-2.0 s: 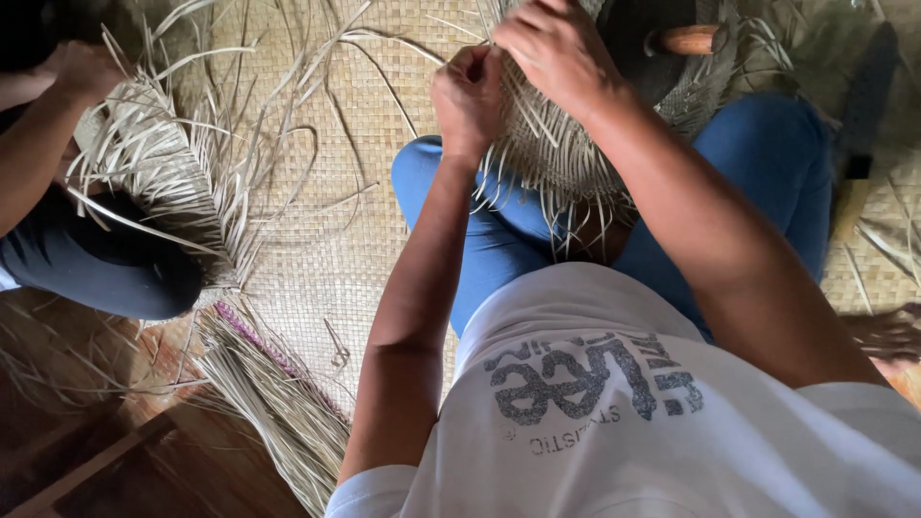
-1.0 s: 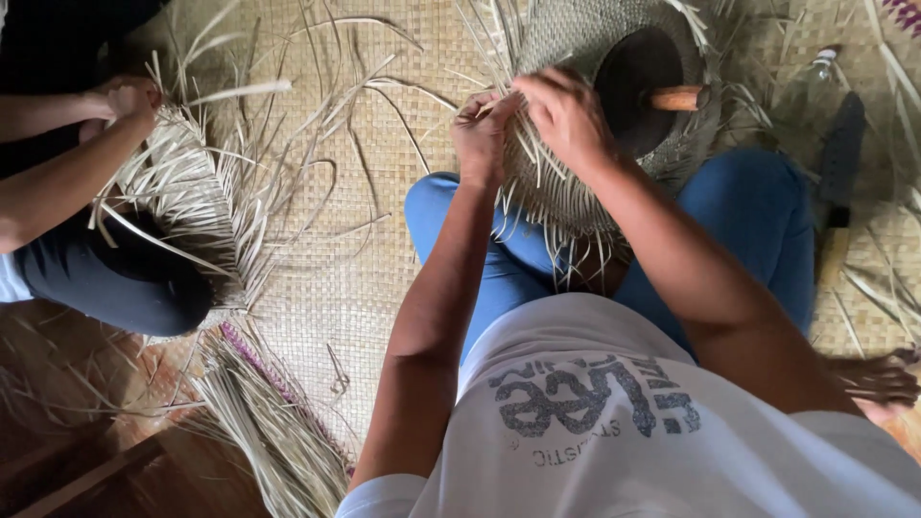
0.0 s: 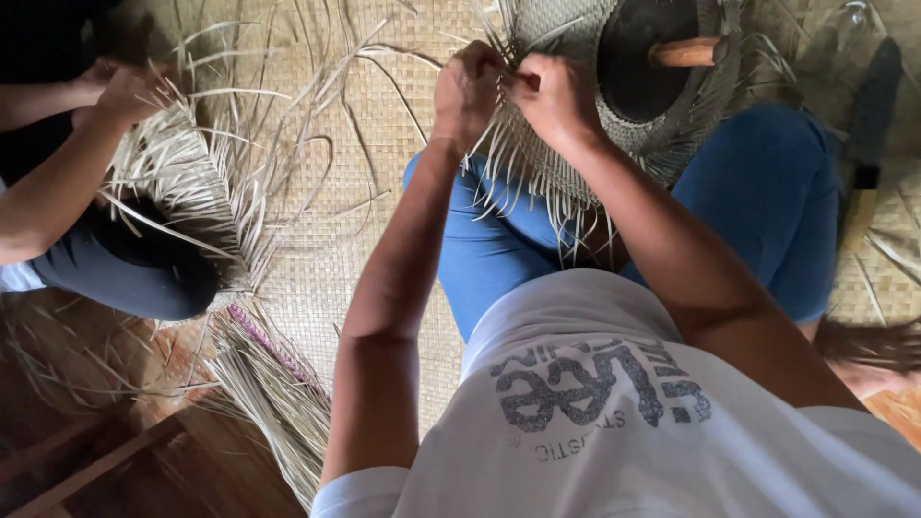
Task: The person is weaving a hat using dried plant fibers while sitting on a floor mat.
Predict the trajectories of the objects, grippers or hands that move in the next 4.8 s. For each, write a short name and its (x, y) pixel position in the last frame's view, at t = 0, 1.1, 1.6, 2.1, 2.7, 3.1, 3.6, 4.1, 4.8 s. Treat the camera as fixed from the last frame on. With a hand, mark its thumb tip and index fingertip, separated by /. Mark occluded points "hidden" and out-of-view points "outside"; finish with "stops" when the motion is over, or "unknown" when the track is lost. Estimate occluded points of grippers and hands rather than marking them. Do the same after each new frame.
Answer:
woven straw hat: (604, 89) (592, 98) (591, 94) (594, 98) (590, 96) (596, 94) (606, 68) (602, 79) (583, 105)
dark round weight with wooden handle: (653, 53) (653, 53) (653, 53) (653, 53) (653, 53) (653, 53) (666, 42) (636, 61) (636, 61)
left hand: (490, 70)/(502, 68) (497, 72)/(494, 65) (500, 72)/(502, 65) (504, 66)/(505, 56) (507, 66)/(506, 57) (513, 55)/(513, 58) (522, 87)/(511, 89) (513, 101)/(509, 95) (487, 105)/(492, 99)
right hand: (525, 88)/(516, 90) (504, 59)/(508, 50) (505, 46)/(509, 55) (516, 65)/(516, 67) (516, 42)/(516, 40) (608, 97)/(623, 97) (711, 19)/(673, 35) (531, 90)/(517, 70) (499, 133)/(511, 127)

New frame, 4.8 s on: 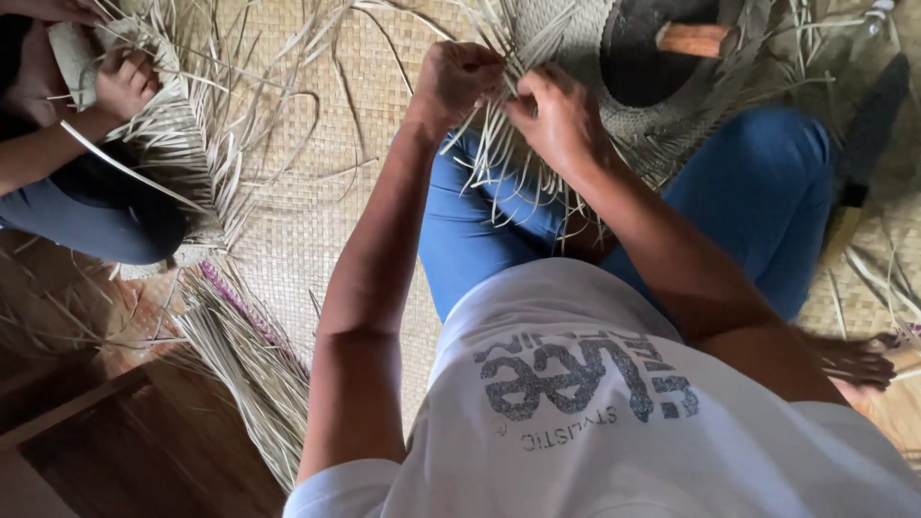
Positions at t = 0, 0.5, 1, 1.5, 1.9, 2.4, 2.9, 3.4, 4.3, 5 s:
woven straw hat: (604, 79) (614, 77) (615, 75) (622, 74) (620, 76) (619, 76) (625, 76) stops
left hand: (502, 68)/(508, 62) (510, 76)/(502, 69) (501, 67)/(503, 64) (514, 64)/(515, 60) (506, 58)/(513, 56) (517, 63)/(516, 53) (519, 59)/(519, 62) (515, 59)/(518, 55) (508, 41)/(513, 49) (506, 58)/(513, 62)
right hand: (512, 101)/(527, 96) (541, 42)/(531, 48) (547, 25)/(550, 29) (515, 43)/(518, 28) (536, 70)/(526, 68) (524, 33)/(524, 34) (513, 25)/(506, 29) (532, 52)/(538, 56) (511, 95)/(508, 76) (542, 77)/(550, 61)

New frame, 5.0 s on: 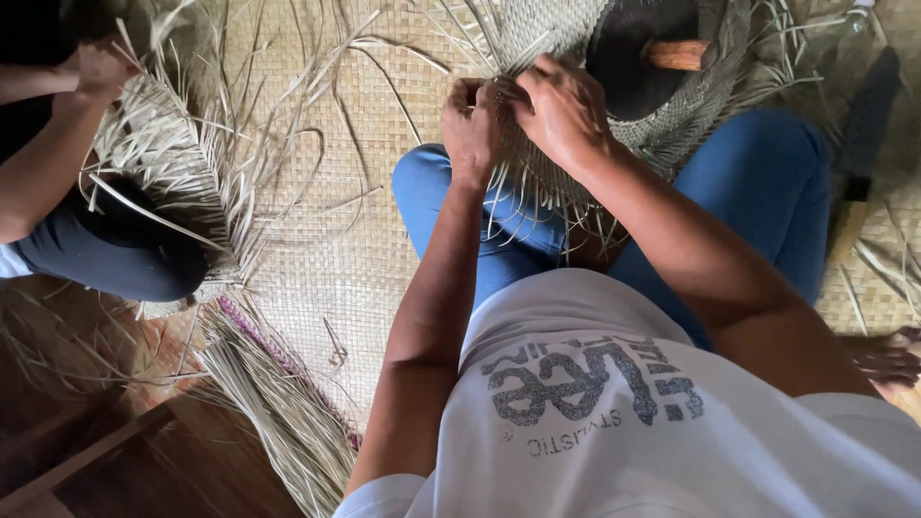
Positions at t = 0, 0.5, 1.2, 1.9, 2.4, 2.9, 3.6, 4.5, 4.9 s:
woven straw hat: (604, 89) (605, 94) (598, 94) (602, 93) (601, 94) (603, 96) (595, 93) (588, 69) (592, 64)
dark round weight with wooden handle: (646, 53) (646, 53) (646, 53) (646, 53) (646, 53) (646, 53) (646, 53) (630, 42) (640, 37)
left hand: (484, 87)/(492, 89) (498, 99)/(493, 98) (489, 88)/(488, 84) (497, 86)/(495, 83) (501, 84)/(500, 75) (498, 82)/(501, 82) (492, 73)/(497, 82) (513, 75)/(519, 83) (532, 103)/(525, 109)
right hand: (522, 100)/(527, 85) (519, 75)/(513, 82) (500, 75)/(499, 61) (493, 52)/(491, 58) (511, 75)/(505, 62) (511, 73)/(502, 72) (511, 88)/(512, 92) (667, 17)/(639, 44) (686, 20)/(659, 41)

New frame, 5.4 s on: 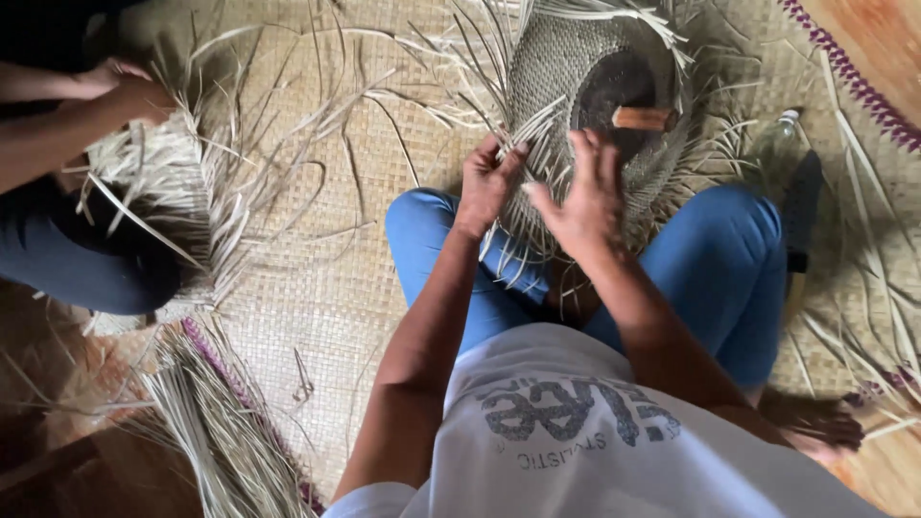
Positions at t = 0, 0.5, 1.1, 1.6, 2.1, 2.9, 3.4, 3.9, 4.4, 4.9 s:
woven straw hat: (583, 122) (591, 172) (587, 187) (585, 167) (578, 162) (585, 162) (582, 167) (579, 165) (577, 155) (577, 157)
left hand: (524, 149)/(523, 140) (508, 148)/(510, 159) (500, 225)/(489, 231) (482, 155)/(478, 149) (485, 148)/(477, 141) (477, 146)/(486, 136) (481, 148)/(487, 146) (482, 148)/(488, 143) (489, 152)/(489, 151) (484, 148)/(485, 144)
right hand: (537, 175)/(574, 130) (515, 167)/(531, 137) (526, 157)/(523, 156) (511, 170)/(516, 172) (496, 141)/(486, 127) (499, 161)/(503, 155) (505, 160)/(508, 157) (503, 147)/(507, 156) (509, 127)/(512, 135) (514, 136)/(499, 114)

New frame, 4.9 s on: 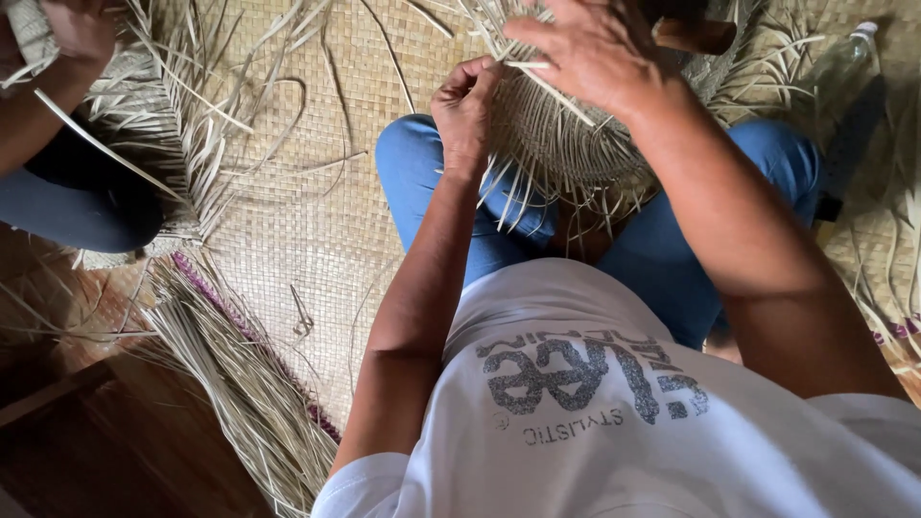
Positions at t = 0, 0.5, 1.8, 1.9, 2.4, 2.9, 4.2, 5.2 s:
woven straw hat: (604, 83) (606, 76) (616, 48) (615, 50) (617, 56) (619, 55) (616, 66) (619, 63)
left hand: (494, 70)/(495, 65) (492, 66)/(495, 59) (507, 66)/(506, 54) (507, 67)/(513, 62) (512, 59)/(505, 45) (518, 52)/(515, 54) (499, 64)/(499, 63) (507, 58)/(504, 50)
right hand: (530, 55)/(514, 26) (508, 64)/(503, 66) (515, 42)/(519, 45) (520, 62)/(520, 64) (521, 47)/(512, 28) (496, 107)/(495, 107) (495, 47)/(506, 39) (518, 42)/(520, 39)

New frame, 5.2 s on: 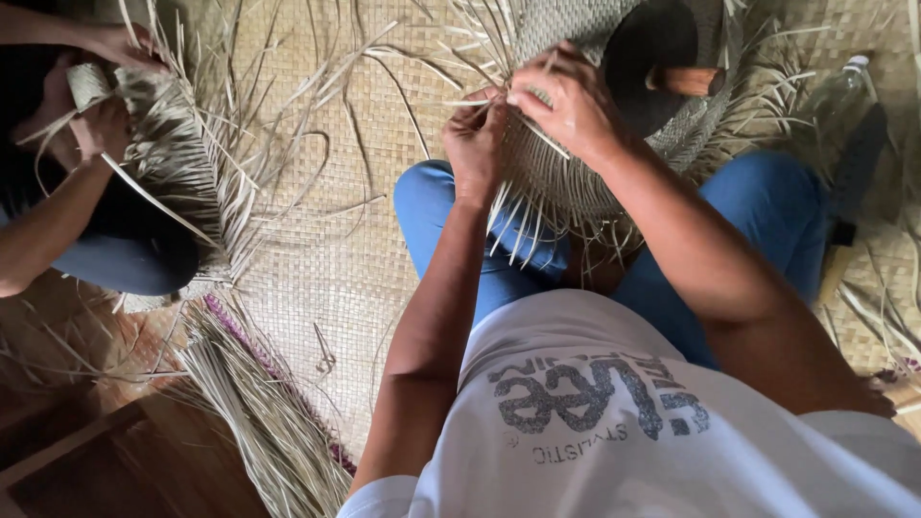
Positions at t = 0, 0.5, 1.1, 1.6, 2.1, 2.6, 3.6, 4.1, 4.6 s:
left hand: (503, 103)/(501, 96) (501, 104)/(502, 95) (505, 102)/(503, 95) (505, 95)/(512, 91) (508, 96)/(503, 101) (503, 94)/(481, 65) (490, 99)/(491, 98) (505, 114)/(502, 111) (497, 103)/(497, 94)
right hand: (512, 89)/(514, 87) (507, 92)/(515, 91) (476, 44)/(488, 56) (526, 124)/(522, 123) (528, 105)/(515, 106) (508, 95)/(505, 98) (523, 122)/(522, 119) (530, 78)/(529, 88) (519, 94)/(518, 71)

